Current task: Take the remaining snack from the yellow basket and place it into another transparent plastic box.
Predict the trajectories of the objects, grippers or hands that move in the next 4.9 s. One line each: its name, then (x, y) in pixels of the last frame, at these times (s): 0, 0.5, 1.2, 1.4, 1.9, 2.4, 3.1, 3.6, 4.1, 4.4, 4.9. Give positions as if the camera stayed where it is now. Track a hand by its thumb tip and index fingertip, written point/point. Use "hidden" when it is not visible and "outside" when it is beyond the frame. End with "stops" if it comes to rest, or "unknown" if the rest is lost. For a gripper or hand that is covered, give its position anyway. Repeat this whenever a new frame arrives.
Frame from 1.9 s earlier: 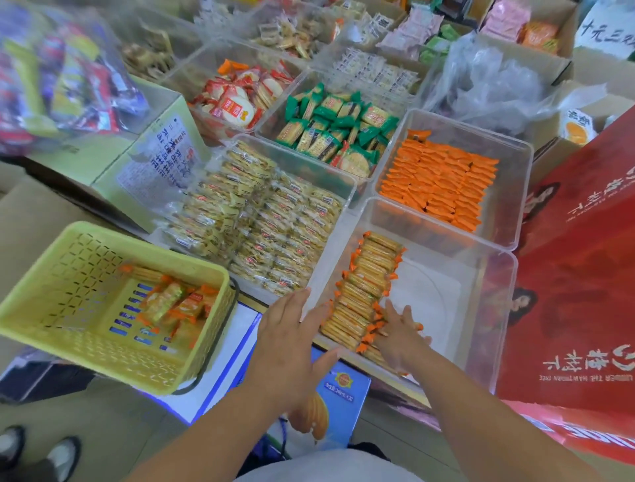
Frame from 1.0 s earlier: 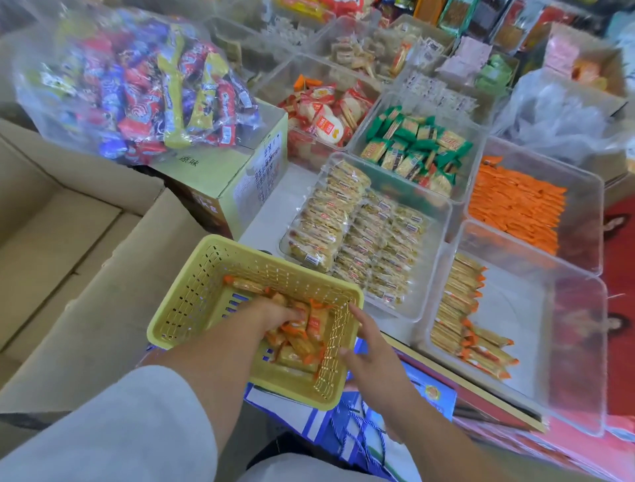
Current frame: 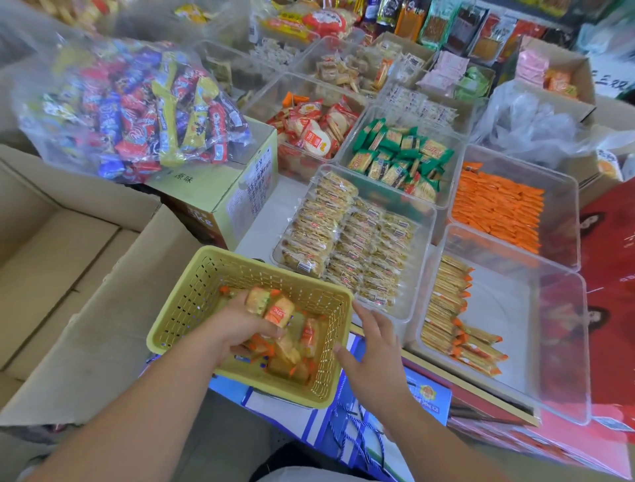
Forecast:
bunch of orange-ended snack packets: (270, 316) (333, 313) (497, 359) (513, 363) (514, 343) (476, 308) (469, 318) (480, 320) stops
orange-ended snack packet: hidden hidden (465, 350) (466, 346) (468, 325) (437, 311) (452, 305) (502, 293) (489, 306) stops
left hand: (285, 335)/(263, 294) (351, 330)/(326, 296) (473, 346)/(465, 326) (474, 342)/(471, 329) (469, 317)/(475, 309) (439, 316)/(449, 314) (461, 313)/(466, 306) (488, 286)/(494, 283) (469, 309)/(482, 292) (480, 318)/(493, 295) (310, 341)/(291, 322)
right hand: (335, 339)/(349, 297) (377, 339)/(373, 341) (499, 347)/(475, 330) (519, 357)/(491, 353) (506, 337)/(490, 329) (475, 324)/(485, 296) (479, 321)/(479, 307) (477, 324)/(483, 308) (490, 333)/(499, 322) (494, 327)/(494, 321) (376, 339)/(371, 316)

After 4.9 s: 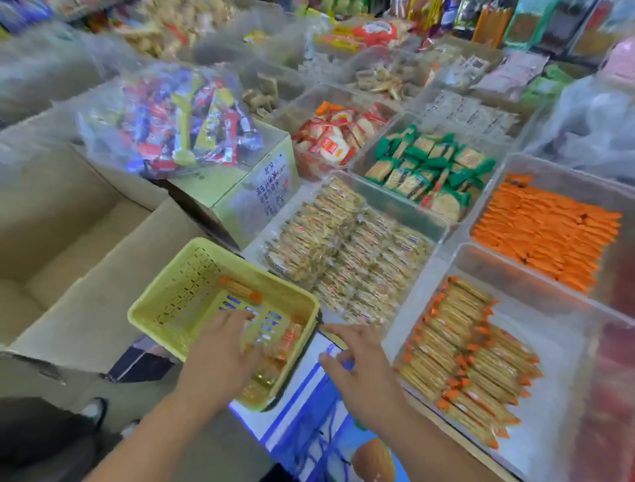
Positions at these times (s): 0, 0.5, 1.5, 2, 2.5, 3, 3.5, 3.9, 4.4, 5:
small bunch of orange-ended snack packets: (278, 353) (278, 353) (279, 355) (270, 334) (286, 348) (248, 307) (364, 346) (441, 364) (580, 340) (531, 332)
left hand: (262, 341)/(252, 319) (226, 311)/(237, 290) (251, 374)/(264, 355) (267, 338)/(268, 333) (301, 333)/(293, 344) (251, 307)/(273, 309) (377, 346)/(363, 296) (472, 323)/(442, 303) (524, 361)/(518, 328) (511, 362)/(501, 332)
right hand: (320, 352)/(319, 326) (279, 351)/(279, 321) (280, 354)/(282, 323) (283, 354)/(285, 324) (283, 352)/(286, 321) (278, 314)/(304, 294) (366, 349)/(363, 317) (438, 364)/(435, 335) (548, 341)/(591, 332) (547, 347)/(539, 312)

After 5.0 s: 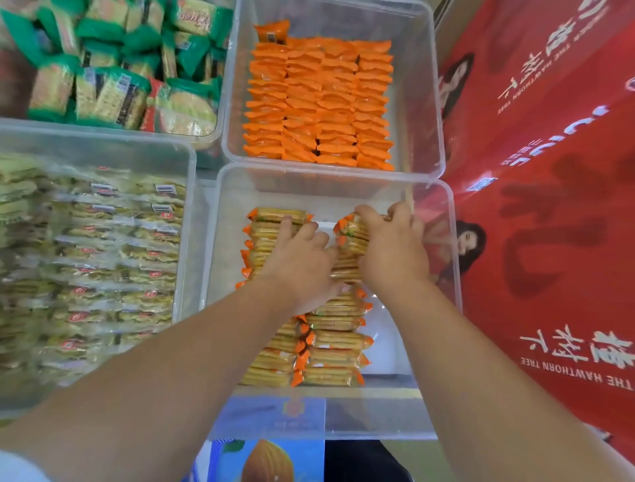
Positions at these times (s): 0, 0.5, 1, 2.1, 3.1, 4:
small bunch of orange-ended snack packets: (357, 234) (353, 233) (350, 234) (329, 235) (328, 234) (324, 230)
left hand: (351, 279)/(334, 245) (343, 284)/(339, 249) (332, 292)/(329, 249) (266, 349)/(215, 285) (264, 349)/(215, 283) (264, 355)/(228, 291)
right hand: (376, 243)/(357, 206) (379, 244)/(367, 208) (361, 241)/(369, 213) (308, 298)/(340, 266) (325, 241)/(360, 213) (302, 239)/(327, 210)

